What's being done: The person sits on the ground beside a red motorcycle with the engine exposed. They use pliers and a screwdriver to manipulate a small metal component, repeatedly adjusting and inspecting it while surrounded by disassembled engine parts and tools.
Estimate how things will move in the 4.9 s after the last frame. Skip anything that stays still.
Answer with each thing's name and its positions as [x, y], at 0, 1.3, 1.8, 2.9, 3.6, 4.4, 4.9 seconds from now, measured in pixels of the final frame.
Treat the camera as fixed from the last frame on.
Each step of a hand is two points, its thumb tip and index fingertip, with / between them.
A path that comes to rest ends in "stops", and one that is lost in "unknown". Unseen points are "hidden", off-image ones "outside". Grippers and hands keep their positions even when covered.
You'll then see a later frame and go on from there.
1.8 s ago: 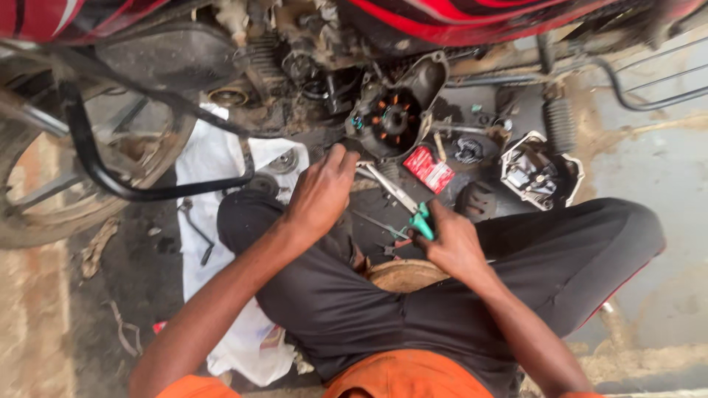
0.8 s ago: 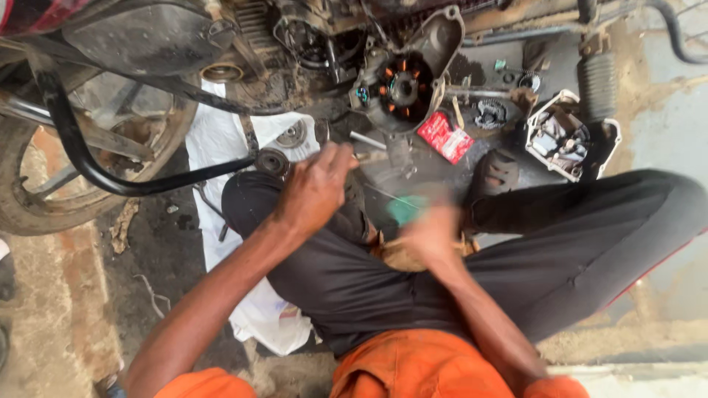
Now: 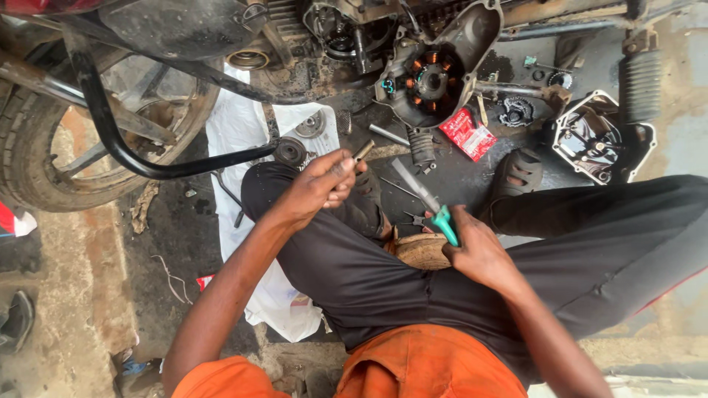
green-handled long-nose pliers: [436, 209] [485, 202] [442, 188] [455, 233] [437, 199] [406, 194] [450, 237]
small metal tube: [363, 153] [357, 167] [354, 180] [346, 170] [335, 188] [341, 166] hidden
left hand: [351, 160]/[364, 170] [353, 170]/[355, 188] [341, 190]/[352, 194] [334, 182]/[335, 172] [313, 169]/[330, 180] [318, 152]/[339, 165] [341, 168]/[337, 161]
right hand: [451, 250]/[447, 217] [452, 215]/[453, 200] [440, 221]/[428, 212] [421, 222]/[412, 214] [437, 235]/[422, 222] [415, 216]/[418, 194] [444, 260]/[445, 244]

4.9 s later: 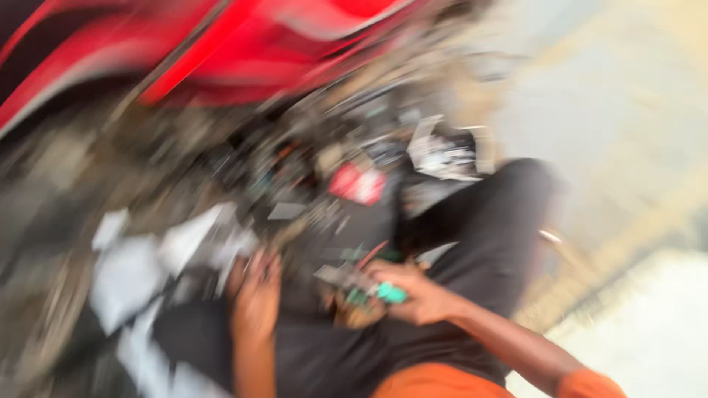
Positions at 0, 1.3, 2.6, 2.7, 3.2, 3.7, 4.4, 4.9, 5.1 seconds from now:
green-handled long-nose pliers: [374, 287] [390, 226] [404, 226] [403, 226] [401, 230] [398, 230] [398, 241] [392, 246] [388, 248]
small metal tube: hidden hidden [330, 239] [331, 235] [327, 238] [326, 239] [326, 249] [322, 260] [318, 263]
left hand: [254, 267]/[247, 262] [327, 244]/[331, 224] [342, 244]/[332, 230] [344, 242]/[338, 225] [326, 245]/[341, 234] [327, 246]/[338, 232] [328, 255]/[338, 239] [323, 260]/[327, 249] [320, 263]/[325, 252]
right hand: [379, 310]/[372, 296] [385, 245]/[393, 237] [398, 242]/[427, 239] [396, 241]/[423, 237] [393, 241]/[425, 238] [394, 243]/[425, 239] [383, 251]/[409, 247] [388, 259]/[413, 250] [380, 261]/[400, 254]

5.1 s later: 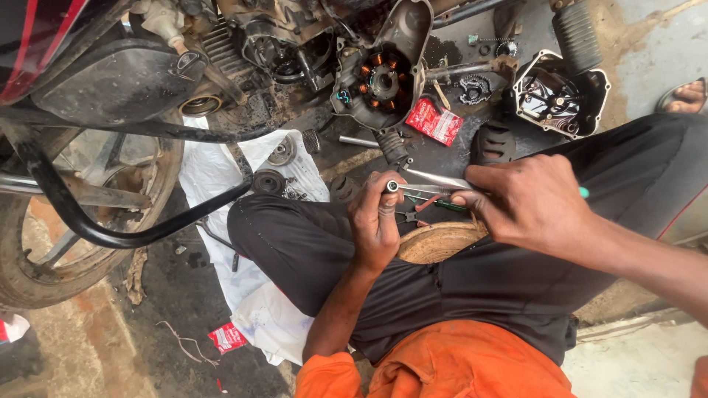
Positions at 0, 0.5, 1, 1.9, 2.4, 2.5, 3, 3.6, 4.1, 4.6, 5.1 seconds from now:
green-handled long-nose pliers: [467, 187] [430, 195] [432, 155] stops
small metal tube: [392, 187] [290, 192] [299, 192] [350, 204] [359, 209] [361, 210] [366, 209] [371, 223] [364, 240] [369, 246] [372, 243]
red-handled circlip pliers: [416, 214] [416, 214] [416, 214] [418, 201] [415, 202] [415, 202] [416, 200] [414, 216] [405, 232] [419, 235] [419, 233]
left hand: [394, 187]/[400, 177] [291, 201]/[305, 190] [299, 199]/[312, 192] [345, 202]/[360, 197] [357, 207]/[366, 200] [358, 211]/[367, 200] [362, 211]/[371, 199] [367, 224]/[373, 217] [363, 242]/[371, 236] [369, 248]/[381, 240] [370, 243]/[381, 237]
right hand: [458, 197]/[482, 194] [439, 211]/[450, 199] [411, 217]/[409, 201] [417, 211]/[428, 202] [414, 214]/[421, 201] [414, 214]/[420, 201] [413, 212]/[423, 200] [410, 226]/[423, 220] [400, 238]/[411, 230] [419, 243]/[427, 234] [417, 240]/[431, 231]

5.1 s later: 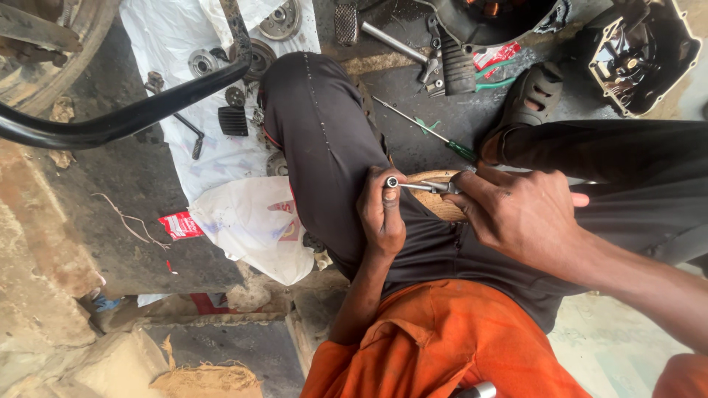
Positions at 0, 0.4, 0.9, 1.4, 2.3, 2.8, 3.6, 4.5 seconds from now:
small metal tube: [392, 182] [398, 182] [383, 179] [404, 191] [411, 192] [415, 188] [407, 204] [398, 161]
red-handled circlip pliers: [456, 188] [460, 188] [437, 184] [472, 184] [472, 178] [474, 184] [514, 176] [454, 123]
left hand: [391, 183]/[403, 177] [395, 184]/[404, 175] [386, 182]/[397, 179] [404, 194]/[412, 177] [413, 190]/[422, 177] [415, 190]/[419, 173] [412, 208]/[422, 193] [404, 163]/[398, 151]
right hand: [453, 197]/[470, 190] [469, 204]/[475, 186] [435, 193]/[441, 184] [489, 195]/[474, 171] [499, 177]/[473, 153] [489, 202]/[483, 158] [526, 185]/[520, 154] [437, 136]/[431, 122]

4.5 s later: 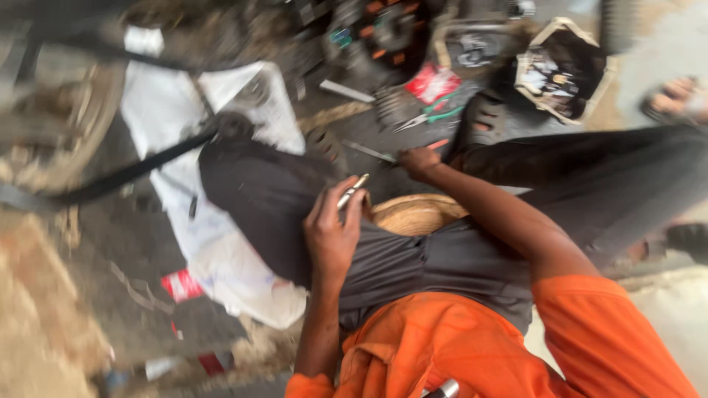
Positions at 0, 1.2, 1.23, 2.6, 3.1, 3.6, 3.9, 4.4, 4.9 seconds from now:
small metal tube: [353, 191] hidden hidden [583, 166] hidden hidden hidden hidden hidden
left hand: [359, 192]/[351, 182] [402, 128]/[405, 114] [389, 133]/[391, 120] [352, 206]/[349, 203] [359, 202]/[356, 198] [358, 208]/[353, 208] [361, 213]/[357, 207] [367, 210]/[364, 200] [353, 216]/[347, 211]
right hand: [408, 167]/[400, 155] [623, 167]/[629, 177] [621, 173]/[625, 181] [582, 165]/[587, 157] [544, 171]/[548, 163] [588, 170]/[588, 163] [557, 154]/[561, 158] [560, 152]/[564, 143] [567, 174]/[569, 172]

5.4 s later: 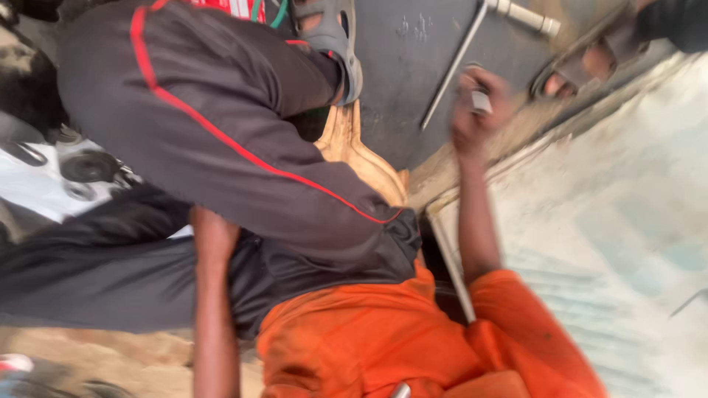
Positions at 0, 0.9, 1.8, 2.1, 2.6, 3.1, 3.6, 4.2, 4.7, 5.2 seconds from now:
small metal tube: [480, 101] [476, 86] [473, 61] [522, 99] [430, 61] [468, 59] [450, 91] [426, 132] [378, 190] [360, 174]
left hand: [237, 205]/[227, 193] [256, 204]/[247, 196] [250, 213]/[247, 200] [250, 206]/[244, 191] [252, 208]/[242, 190] [250, 202]/[241, 183] [254, 205]/[244, 189] [290, 232]/[270, 225] [365, 203]/[355, 188] [362, 195]/[342, 189]
right hand: [469, 76]/[467, 68] [506, 60]/[479, 76] [475, 27]/[499, 18] [512, 94]/[534, 80] [450, 48]/[454, 33] [457, 46]/[474, 32] [443, 77]/[456, 83] [413, 126]/[424, 126] [368, 178]/[374, 174] [360, 208]/[360, 205]

